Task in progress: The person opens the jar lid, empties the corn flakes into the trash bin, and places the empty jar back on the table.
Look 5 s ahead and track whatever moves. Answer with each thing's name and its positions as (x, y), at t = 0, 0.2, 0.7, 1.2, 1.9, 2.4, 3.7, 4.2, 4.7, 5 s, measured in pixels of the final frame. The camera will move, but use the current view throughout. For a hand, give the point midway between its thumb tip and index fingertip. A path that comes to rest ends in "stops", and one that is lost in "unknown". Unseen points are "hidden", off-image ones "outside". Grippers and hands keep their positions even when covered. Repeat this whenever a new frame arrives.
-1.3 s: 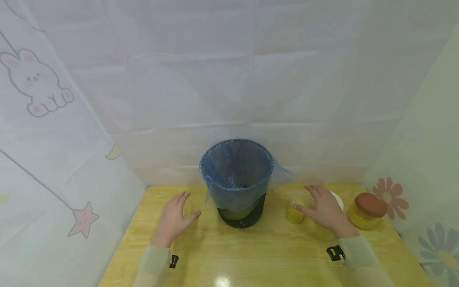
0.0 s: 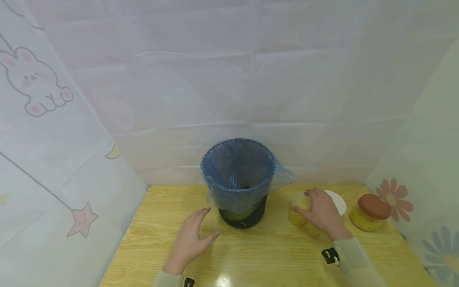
small clear jar of corn flakes: (298, 213) (299, 212) (295, 212) (281, 219) (258, 230) (249, 233) (249, 237) (249, 238) (249, 240) (249, 242)
translucent plastic jar lid: (301, 199) (301, 199) (299, 200) (286, 205) (261, 219) (250, 222) (250, 226) (250, 227) stops
left hand: (218, 221) (221, 222) (226, 224) (242, 229) (264, 235) (260, 230) (264, 234) (264, 236) (265, 241) (266, 245)
right hand: (305, 202) (304, 202) (300, 201) (287, 206) (262, 223) (249, 226) (243, 225) (243, 227) (242, 229) (242, 232)

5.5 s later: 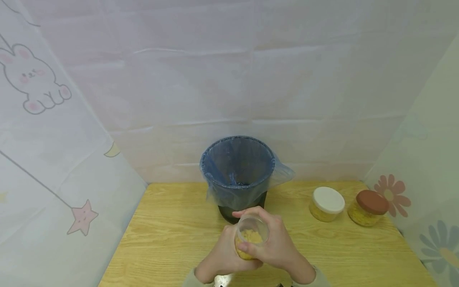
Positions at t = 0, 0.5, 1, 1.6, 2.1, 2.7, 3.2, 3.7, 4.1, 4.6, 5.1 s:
small clear jar of corn flakes: (250, 242) (250, 244) (251, 246) (252, 248) (253, 236) (252, 232) (251, 240) (252, 244) (252, 243) (249, 241) (248, 238)
translucent plastic jar lid: (252, 229) (254, 231) (256, 233) (258, 235) (258, 223) (257, 220) (256, 226) (257, 229) (256, 227) (251, 225) (250, 224)
left hand: (268, 246) (268, 253) (268, 258) (269, 259) (270, 239) (267, 231) (271, 244) (272, 250) (270, 251) (267, 248) (266, 245)
right hand: (243, 231) (245, 235) (246, 238) (247, 239) (248, 224) (247, 218) (246, 228) (248, 231) (256, 225) (269, 221) (259, 223)

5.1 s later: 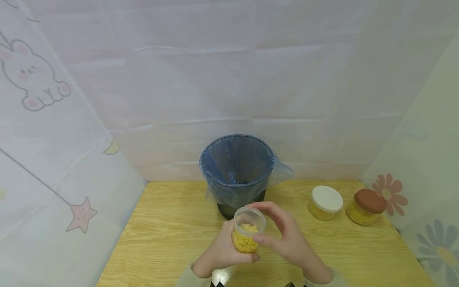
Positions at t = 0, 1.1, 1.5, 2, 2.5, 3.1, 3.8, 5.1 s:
right hand: (258, 221) (258, 221) (263, 222) (257, 223) (248, 229) (260, 224) stops

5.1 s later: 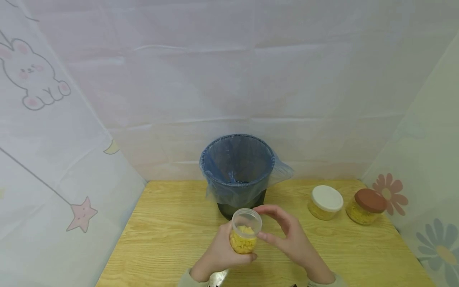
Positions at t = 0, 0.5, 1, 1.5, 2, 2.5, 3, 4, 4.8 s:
small clear jar of corn flakes: (245, 237) (244, 236) (244, 236) (248, 239) (249, 240) (244, 238) (234, 231) (226, 222) (224, 212)
translucent plastic jar lid: (247, 222) (246, 222) (247, 223) (250, 224) (249, 224) (247, 229) (251, 228) (255, 226) (257, 227)
left hand: (261, 242) (261, 242) (261, 243) (265, 247) (265, 249) (262, 243) (251, 238) (240, 233) (239, 221)
right hand: (263, 223) (262, 223) (258, 226) (254, 225) (252, 224) (251, 228) (253, 228) (257, 226) (259, 227)

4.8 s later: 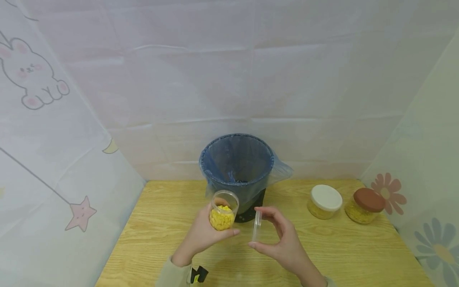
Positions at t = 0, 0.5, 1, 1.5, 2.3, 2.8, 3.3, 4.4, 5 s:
small clear jar of corn flakes: (223, 211) (215, 200) (209, 186) (205, 176) (203, 163) (204, 162) (205, 163) (208, 162) (209, 162)
translucent plastic jar lid: (257, 226) (257, 227) (256, 230) (257, 232) (258, 234) (258, 235) stops
left hand: (238, 220) (230, 208) (221, 191) (215, 178) (212, 162) (213, 161) (213, 163) (215, 162) (217, 162)
right hand: (258, 226) (258, 227) (257, 230) (258, 232) (259, 234) (259, 234) (258, 234) (258, 236) (257, 237)

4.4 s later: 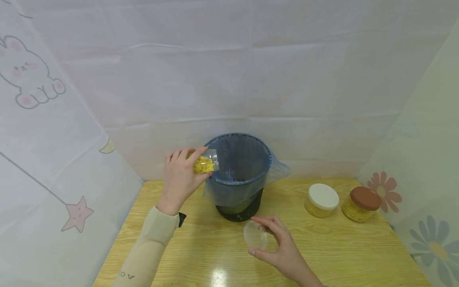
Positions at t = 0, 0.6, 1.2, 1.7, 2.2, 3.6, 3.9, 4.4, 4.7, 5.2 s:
small clear jar of corn flakes: (206, 162) (207, 162) (209, 162) (210, 162) (210, 161) (212, 162) stops

